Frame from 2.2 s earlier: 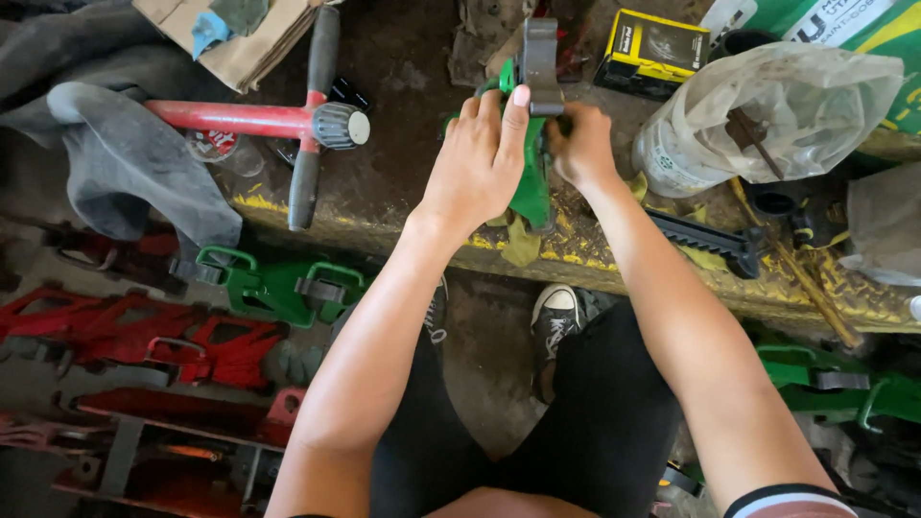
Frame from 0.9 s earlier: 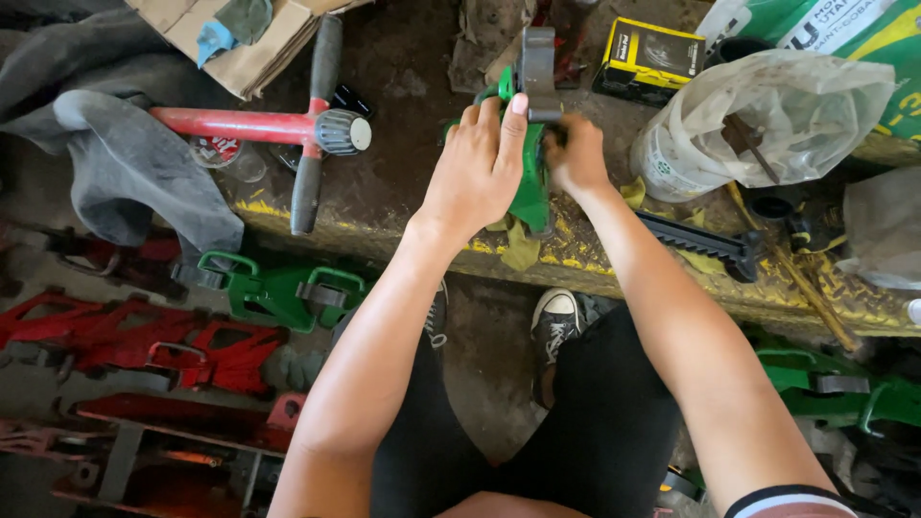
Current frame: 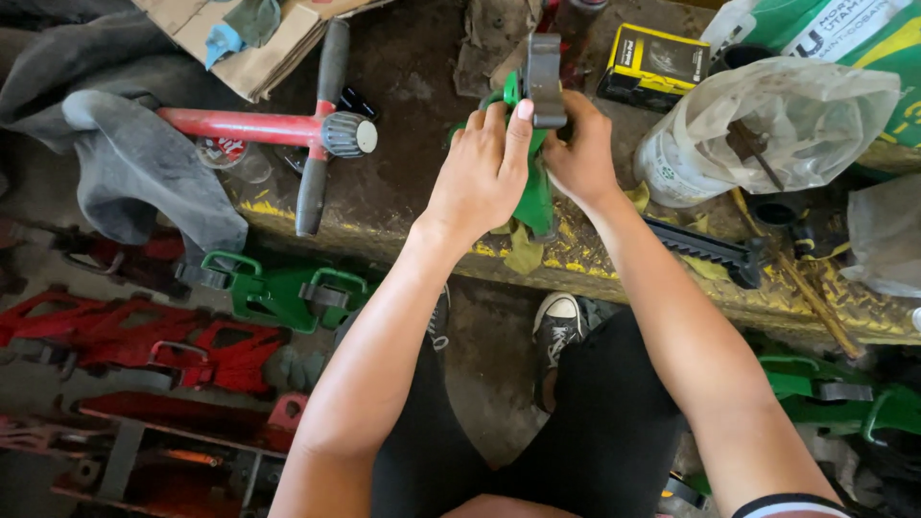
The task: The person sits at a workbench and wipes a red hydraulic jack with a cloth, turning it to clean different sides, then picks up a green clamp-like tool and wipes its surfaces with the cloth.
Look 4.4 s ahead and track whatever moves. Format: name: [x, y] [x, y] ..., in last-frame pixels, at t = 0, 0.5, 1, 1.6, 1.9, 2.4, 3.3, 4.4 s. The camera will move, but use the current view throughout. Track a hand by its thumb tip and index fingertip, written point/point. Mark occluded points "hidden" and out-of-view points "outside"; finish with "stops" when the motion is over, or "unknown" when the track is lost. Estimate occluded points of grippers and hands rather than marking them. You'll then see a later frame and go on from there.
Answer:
right hand: [549, 124]/[541, 97] [549, 131]/[547, 106] [552, 131]/[548, 103] [551, 131]/[544, 104] [550, 124]/[547, 98] [550, 134]/[549, 106] [550, 132]/[550, 105] [560, 122]/[562, 102]

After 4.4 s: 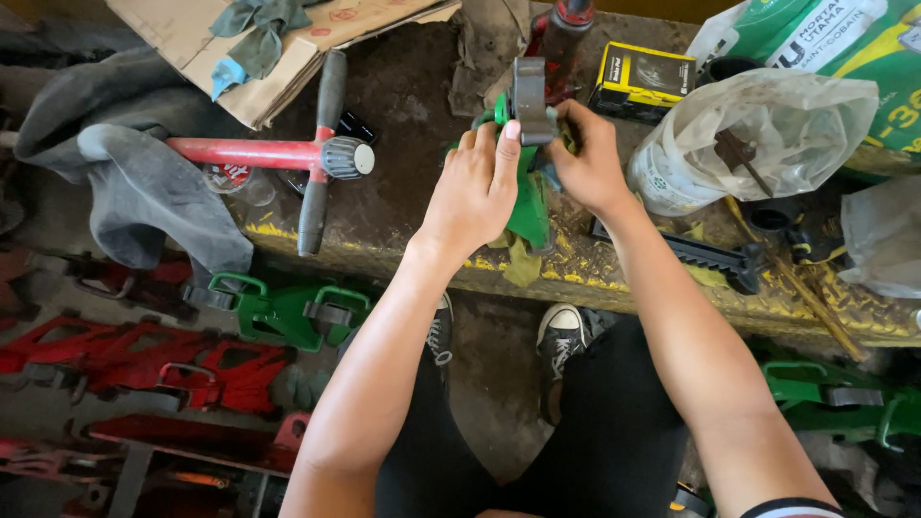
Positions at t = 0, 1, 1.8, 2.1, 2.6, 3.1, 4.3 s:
dirty blue-grey wiping cloth: [555, 155] [546, 164] [551, 174] [558, 169] [556, 156] [543, 184] [542, 178]
right hand: [550, 140]/[551, 122] [542, 150]/[537, 130] [540, 154]/[535, 126] [551, 153]/[546, 128] [544, 163]/[544, 136] [529, 191]/[531, 151] [531, 192]/[536, 157]

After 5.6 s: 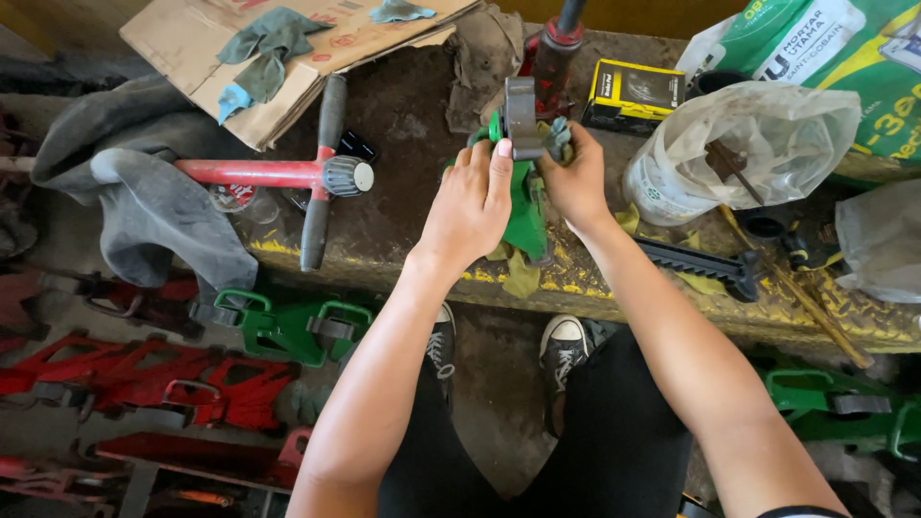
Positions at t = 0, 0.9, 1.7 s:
dirty blue-grey wiping cloth: [557, 144] [548, 204] [549, 202]
right hand: [539, 148]/[543, 128] [559, 217]/[542, 194] [552, 222]/[548, 191]

